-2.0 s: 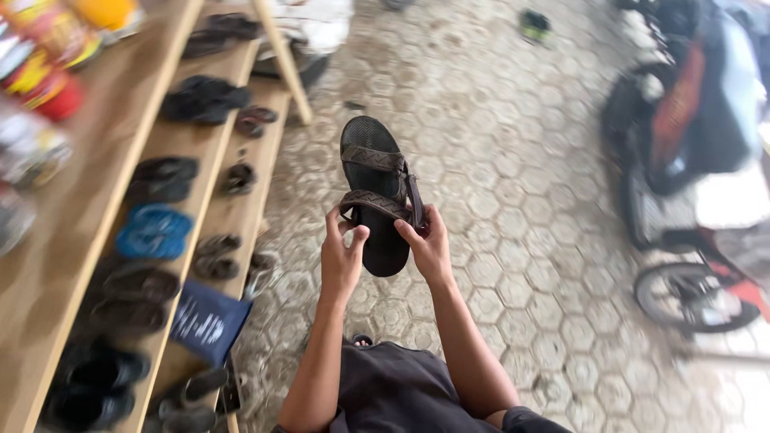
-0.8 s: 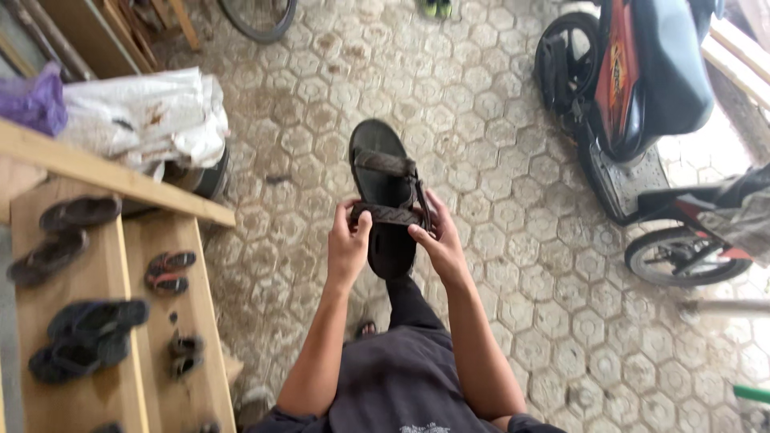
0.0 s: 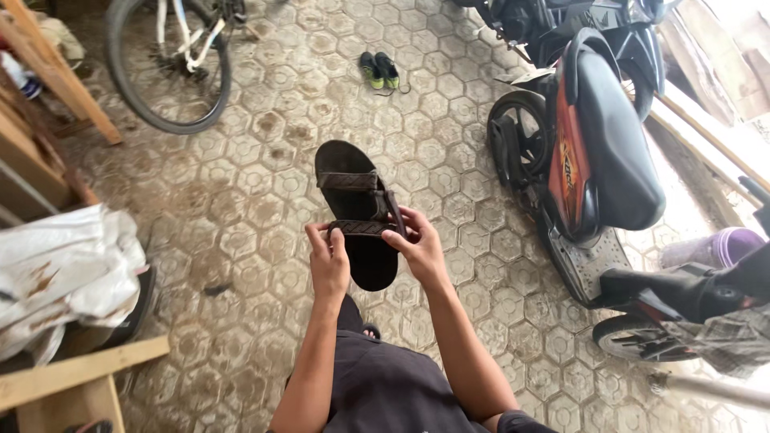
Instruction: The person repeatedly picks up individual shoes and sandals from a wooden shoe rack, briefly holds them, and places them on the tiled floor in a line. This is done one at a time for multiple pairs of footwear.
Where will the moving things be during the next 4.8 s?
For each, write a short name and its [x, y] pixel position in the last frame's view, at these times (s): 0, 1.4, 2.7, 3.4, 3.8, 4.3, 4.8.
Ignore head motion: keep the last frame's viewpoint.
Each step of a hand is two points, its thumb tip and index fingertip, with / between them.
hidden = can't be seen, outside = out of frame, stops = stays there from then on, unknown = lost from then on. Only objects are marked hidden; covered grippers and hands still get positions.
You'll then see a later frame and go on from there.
dark brown strap sandal: [356, 214] [361, 97] [361, 114] [361, 114] [361, 114] [361, 114] hidden
left hand: [336, 228]/[330, 226] [348, 46]/[336, 40] [373, 77]/[366, 70] [351, 15]/outside [332, 40]/[323, 15] [305, 99]/[284, 88] [337, 208]/[322, 214]
right hand: [386, 232]/[396, 207] [370, 49]/[378, 48] [382, 85]/[382, 77] [364, 23]/[364, 12] [330, 27]/[322, 3] [302, 92]/[280, 85] [337, 209]/[317, 220]

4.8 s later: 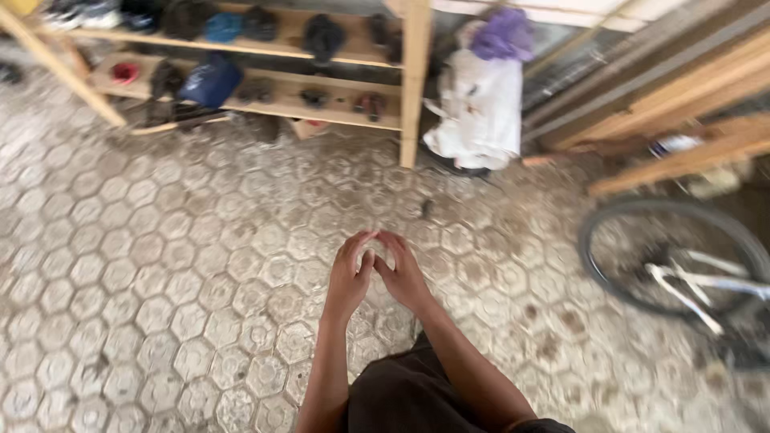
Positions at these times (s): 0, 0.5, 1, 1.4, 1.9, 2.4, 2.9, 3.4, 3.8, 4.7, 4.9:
left hand: [369, 250]/[374, 232] [185, 211]/[180, 192] [61, 126]/[50, 109] outside outside outside outside outside outside outside outside
right hand: [375, 257]/[377, 231] [208, 204]/[204, 182] [94, 131]/[83, 115] outside outside outside outside outside outside outside outside

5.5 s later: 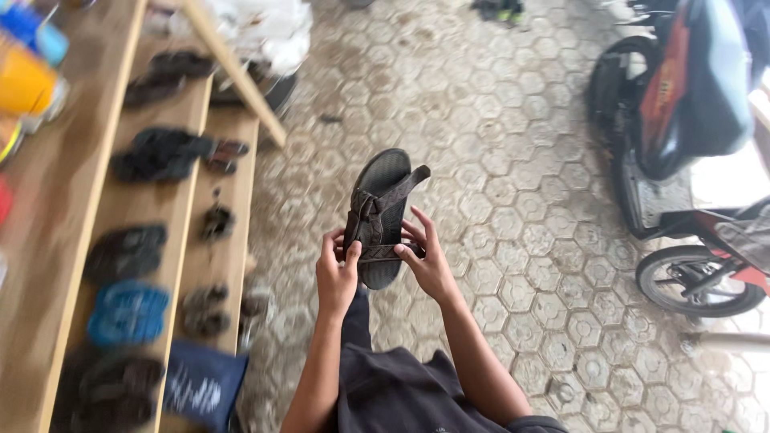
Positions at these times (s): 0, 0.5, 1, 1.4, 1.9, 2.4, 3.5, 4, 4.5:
dark brown sandal with loose strap: [379, 219] [403, 55] outside outside outside outside outside outside outside
left hand: [357, 242]/[347, 232] [374, 65]/[372, 64] outside outside outside outside outside outside outside
right hand: [397, 246]/[413, 209] [416, 82]/[423, 66] outside outside outside outside outside outside outside

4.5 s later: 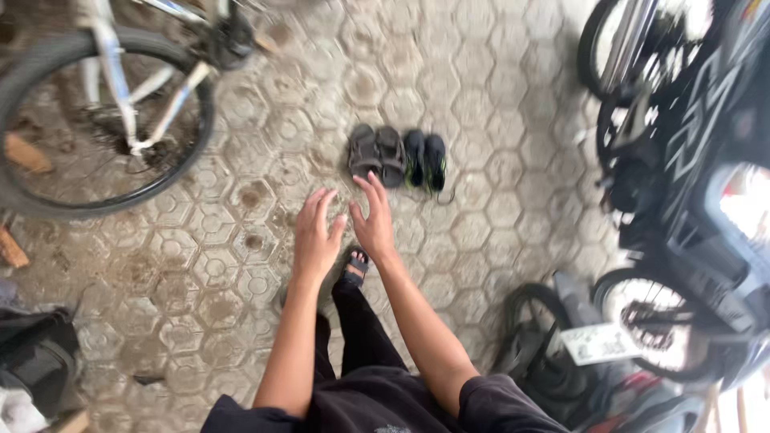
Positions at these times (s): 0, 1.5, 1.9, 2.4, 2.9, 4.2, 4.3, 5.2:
left hand: [344, 213]/[333, 188] outside outside outside outside outside outside outside
right hand: [351, 201]/[356, 178] outside outside outside outside outside outside outside

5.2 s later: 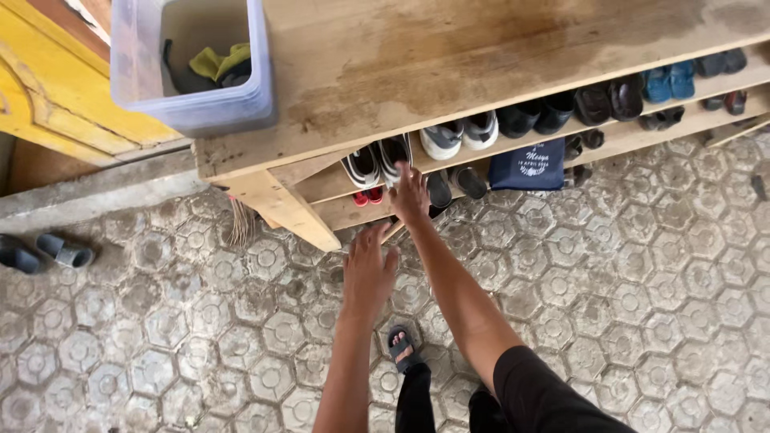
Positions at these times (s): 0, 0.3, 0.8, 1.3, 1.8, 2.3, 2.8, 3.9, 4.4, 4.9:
black sneaker with white laces: [395, 158] [405, 168] [447, 237] [614, 279] outside outside outside outside outside outside
left hand: [395, 251]/[384, 223] [407, 267]/[395, 242] [465, 282]/[436, 249] [592, 328]/[597, 289] outside outside outside outside outside outside
right hand: [389, 190]/[397, 165] [413, 207]/[418, 193] [462, 308]/[473, 295] [654, 360]/[660, 344] outside outside outside outside outside outside

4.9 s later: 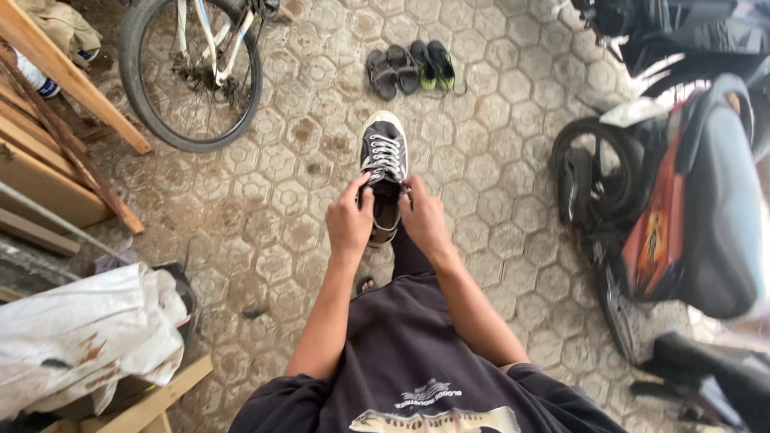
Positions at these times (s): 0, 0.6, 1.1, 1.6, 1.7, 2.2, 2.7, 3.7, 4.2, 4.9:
black sneaker with white laces: [384, 177] [391, 41] [382, 45] [372, 56] [368, 53] [368, 53] [368, 53] [368, 53] hidden hidden
left hand: [368, 188]/[367, 173] [384, 71]/[379, 61] [389, 74]/[376, 63] [387, 82]/[378, 71] [387, 86]/[379, 74] [385, 75]/[379, 61] [365, 63]/[356, 45] [324, 273]/[305, 294] [419, 395]/[419, 422] outside
right hand: [402, 193]/[406, 180] [413, 91]/[416, 88] [400, 74]/[401, 71] [391, 85]/[390, 81] [386, 88]/[390, 85] [387, 67]/[384, 57] [368, 49]/[361, 35] [310, 275]/[303, 286] [406, 399]/[413, 416] outside

